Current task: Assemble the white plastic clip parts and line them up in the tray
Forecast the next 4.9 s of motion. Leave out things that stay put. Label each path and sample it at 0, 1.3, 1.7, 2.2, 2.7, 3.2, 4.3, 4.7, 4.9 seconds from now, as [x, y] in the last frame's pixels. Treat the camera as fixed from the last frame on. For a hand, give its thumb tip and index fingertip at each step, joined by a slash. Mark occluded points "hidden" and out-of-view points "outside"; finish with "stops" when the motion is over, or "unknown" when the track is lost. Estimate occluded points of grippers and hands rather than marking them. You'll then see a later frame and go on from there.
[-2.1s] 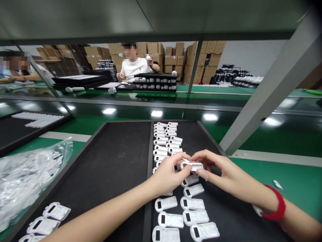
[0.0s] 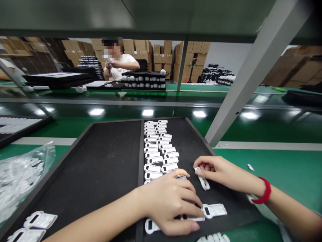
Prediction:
white plastic clip frame: [202, 179] [208, 195] [208, 195] [206, 195] [205, 194] [204, 194] [206, 193] stops
small white button strip: hidden hidden hidden [209, 186] [209, 195] [208, 196] [212, 202] [214, 189] [210, 194]
left hand: [199, 226]/[204, 218] [203, 224]/[210, 216] [202, 224]/[203, 216] [203, 221]/[206, 209] [211, 201]/[215, 192] [212, 203]/[212, 194] [215, 215]/[212, 203] [208, 199]/[204, 192] [203, 204]/[201, 199]
right hand: [195, 169]/[195, 172] outside unknown

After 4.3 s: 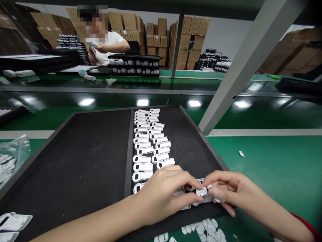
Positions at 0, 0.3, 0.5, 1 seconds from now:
small white button strip: [202, 192] [204, 178] [200, 183] [199, 184]
left hand: [203, 205]/[202, 193] [198, 190]/[194, 182] [193, 194]/[191, 189] [193, 199]/[194, 189]
right hand: [205, 190]/[200, 194] [206, 179]/[214, 187] [202, 182]/[213, 184] [202, 185]/[209, 182]

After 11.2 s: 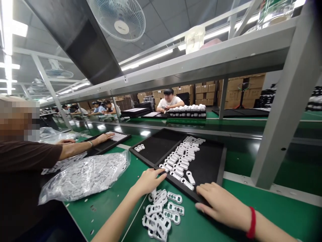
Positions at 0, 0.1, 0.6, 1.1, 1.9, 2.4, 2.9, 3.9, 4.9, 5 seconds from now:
white plastic clip frame: hidden hidden hidden hidden hidden [185, 211] [200, 241] [196, 237] stops
small white button strip: hidden hidden hidden hidden outside outside [209, 230] [198, 232] [200, 236] [201, 237]
left hand: [166, 174]/[165, 169] [166, 175]/[165, 170] [165, 176]/[166, 170] [166, 185]/[166, 180] [171, 200]/[174, 195] [193, 214]/[193, 214] outside/[200, 235] [195, 241]/[196, 238] outside outside
right hand: [197, 204]/[201, 202] [206, 205]/[208, 199] [191, 175]/[189, 178] [190, 173]/[189, 179] [231, 233]/outside outside [209, 230]/[212, 241] [207, 235]/[201, 239] [207, 241]/outside [207, 241]/outside

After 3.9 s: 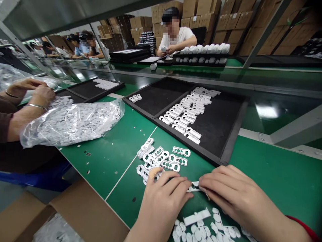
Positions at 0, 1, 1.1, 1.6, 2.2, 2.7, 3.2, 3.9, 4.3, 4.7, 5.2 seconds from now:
white plastic clip frame: [194, 187] [195, 187] [195, 187] [194, 179] stops
white plastic clip frame: [197, 216] [197, 216] [197, 216] [198, 217] [193, 205] [193, 203] [192, 197] [195, 199] [193, 198] [195, 197] [196, 197]
small white button strip: hidden hidden hidden hidden [216, 208] [209, 207] [206, 199] [199, 194] stops
left hand: [192, 190]/[193, 187] [192, 195]/[196, 192] [191, 195]/[195, 191] [208, 229]/[201, 206] [180, 204]/[188, 206] [175, 196]/[189, 197] [195, 206]/[194, 190] [196, 206]/[194, 200] [193, 206]/[194, 202] stops
right hand: [207, 188]/[199, 188] [207, 193]/[203, 196] [207, 193]/[203, 197] [226, 221]/[220, 220] [219, 205]/[217, 214] [213, 205]/[213, 215] [213, 200]/[206, 203] [207, 203]/[204, 212] [212, 209]/[197, 201] [210, 205]/[203, 205] [210, 204]/[202, 202]

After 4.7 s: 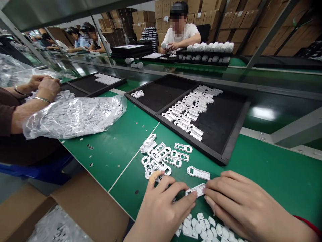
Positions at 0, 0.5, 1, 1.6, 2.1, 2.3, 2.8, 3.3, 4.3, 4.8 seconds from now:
white plastic clip frame: [196, 191] [197, 190] [196, 190] [196, 190] [196, 190] [196, 190] [197, 189] [197, 182] stops
left hand: [193, 198]/[195, 196] [193, 199]/[195, 196] [190, 198]/[193, 196] [191, 198]/[194, 194] [190, 197]/[194, 198] [191, 197]/[195, 196] [192, 196]/[195, 193] [182, 209]/[187, 204] [182, 188]/[184, 180] [181, 195]/[184, 183]
right hand: [211, 198]/[204, 198] [211, 197]/[203, 196] [210, 196]/[202, 195] [212, 196]/[201, 194] [209, 193]/[200, 192] [211, 189]/[202, 192] [218, 192]/[199, 188] [217, 218]/[212, 221] [208, 210]/[194, 219] unknown

